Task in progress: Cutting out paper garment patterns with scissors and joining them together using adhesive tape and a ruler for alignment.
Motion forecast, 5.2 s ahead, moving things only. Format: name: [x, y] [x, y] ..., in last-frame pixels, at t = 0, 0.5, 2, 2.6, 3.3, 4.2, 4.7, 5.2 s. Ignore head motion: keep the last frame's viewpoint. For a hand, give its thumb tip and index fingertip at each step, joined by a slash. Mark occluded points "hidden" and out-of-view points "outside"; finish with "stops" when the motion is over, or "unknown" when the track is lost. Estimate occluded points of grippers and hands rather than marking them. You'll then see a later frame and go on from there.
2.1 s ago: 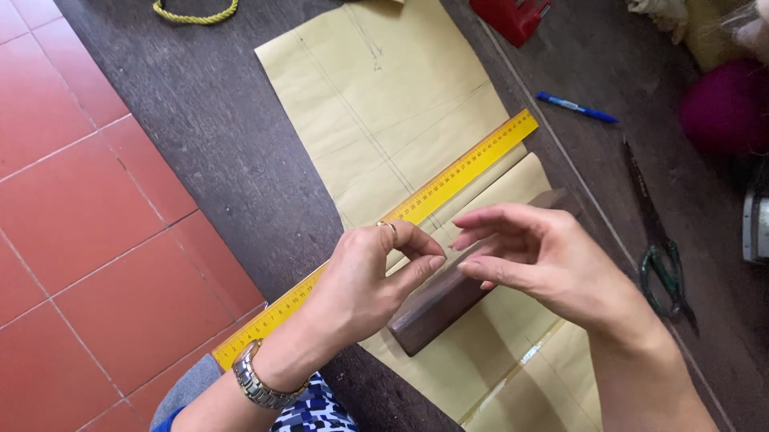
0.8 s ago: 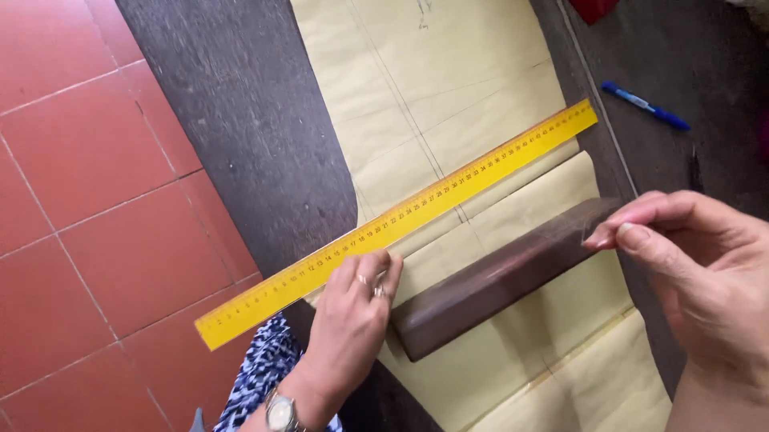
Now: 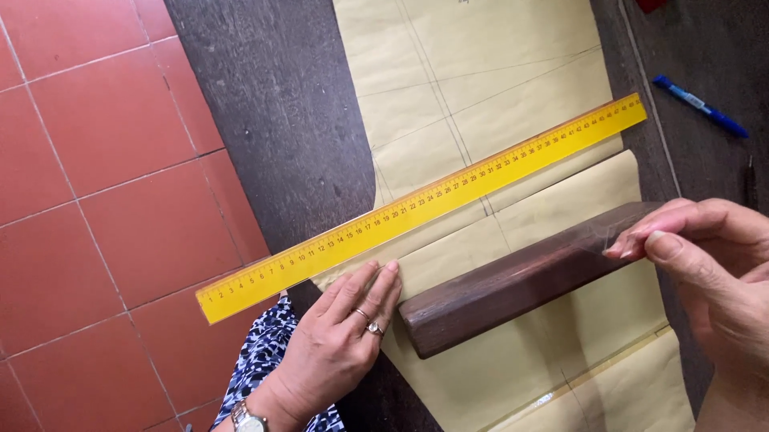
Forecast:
clear adhesive tape strip: [601, 242] [588, 247] [531, 277] [466, 302] [464, 237] [442, 239] stops
left hand: [377, 313]/[402, 280] [362, 316]/[390, 285] [466, 274]/[459, 272] [418, 316]/[407, 288] [420, 252]/[412, 252] [403, 253]/[383, 245] stops
right hand: [656, 243]/[650, 235] [641, 246]/[635, 238] [585, 291]/[584, 279] [518, 306]/[511, 296] [516, 232]/[517, 229] [478, 225]/[493, 207] [475, 224]/[490, 211] [474, 223]/[490, 216]

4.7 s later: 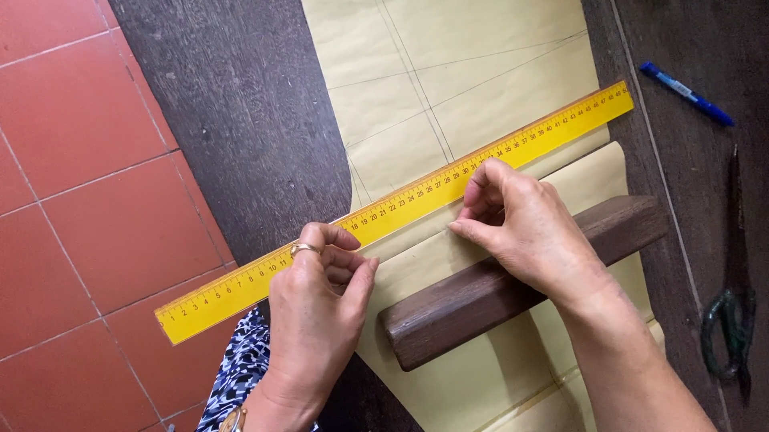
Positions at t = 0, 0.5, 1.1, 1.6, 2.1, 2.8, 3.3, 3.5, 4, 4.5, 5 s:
clear adhesive tape strip: [415, 242] [413, 241] [414, 245] [415, 245] [416, 246] [414, 246] [415, 247] [416, 249] [424, 244] [416, 247] [407, 257]
left hand: [374, 261]/[355, 253] [376, 258]/[356, 253] [375, 262]/[359, 254] [376, 265]/[364, 254] [377, 266]/[365, 256] [376, 265]/[366, 255] [373, 267]/[367, 254] [372, 268]/[368, 255] [391, 280]/[427, 228] [363, 292]/[394, 237] [361, 295]/[389, 245]
right hand: [455, 225]/[470, 211] [454, 224]/[470, 216] [452, 224]/[469, 217] [454, 225]/[469, 219] [453, 226]/[469, 220] [454, 224]/[469, 219] [452, 224]/[468, 219] [452, 224]/[468, 220] [453, 225]/[476, 213] [455, 225]/[491, 216] [439, 231]/[484, 219]

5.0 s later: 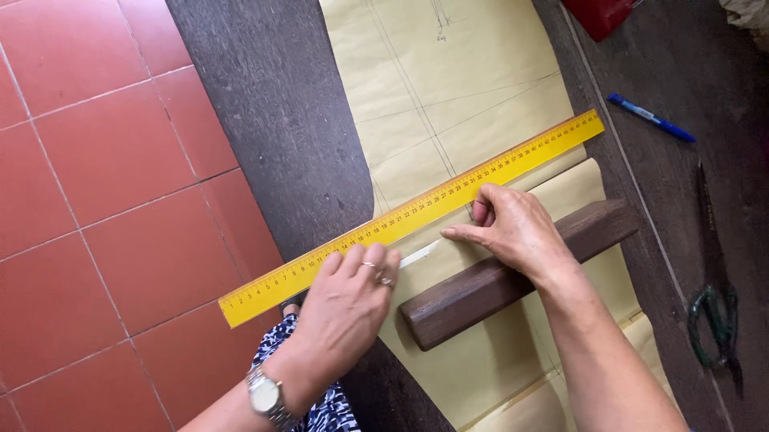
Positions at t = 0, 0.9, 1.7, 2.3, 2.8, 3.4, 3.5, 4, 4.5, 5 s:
clear adhesive tape strip: hidden hidden hidden [637, 17] [658, 66] [537, 221] [503, 221] [474, 252] [449, 241] [414, 253]
left hand: [380, 288]/[402, 246] [257, 252]/[288, 224] outside [567, 13]/outside [578, 5]/outside [521, 224]/[512, 222] [493, 228]/[488, 231] [388, 240]/[379, 210] [353, 329]/[369, 293] [355, 296]/[342, 278]
right hand: [443, 234]/[480, 223] [528, 174]/[540, 181] outside [646, 34]/[645, 43] [668, 80]/[669, 75] [579, 216]/[564, 199] [599, 206]/[579, 184] [480, 261]/[477, 252] [463, 244]/[460, 242] [429, 251]/[424, 251]

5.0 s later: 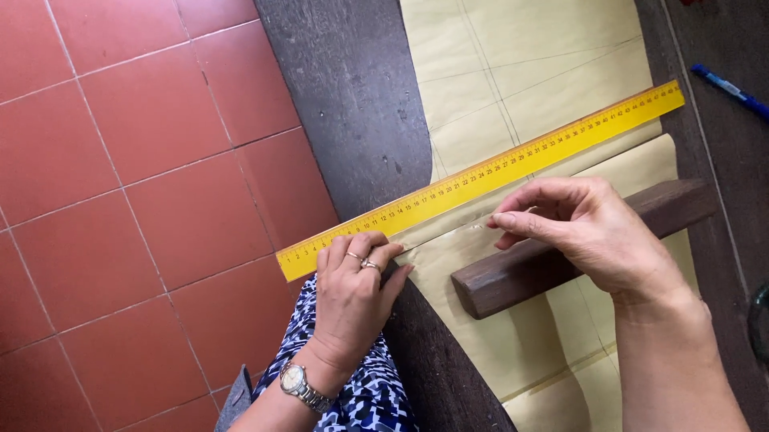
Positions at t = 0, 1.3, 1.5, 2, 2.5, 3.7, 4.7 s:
clear adhesive tape strip: [479, 221] [465, 221] [455, 230] [425, 247] [416, 250] stops
right hand: [496, 220]/[490, 220] [479, 221]/[474, 215] [466, 229]/[466, 233] [439, 253]/[438, 249] [428, 253]/[427, 251] [433, 247]/[425, 249] [428, 248]/[421, 249]

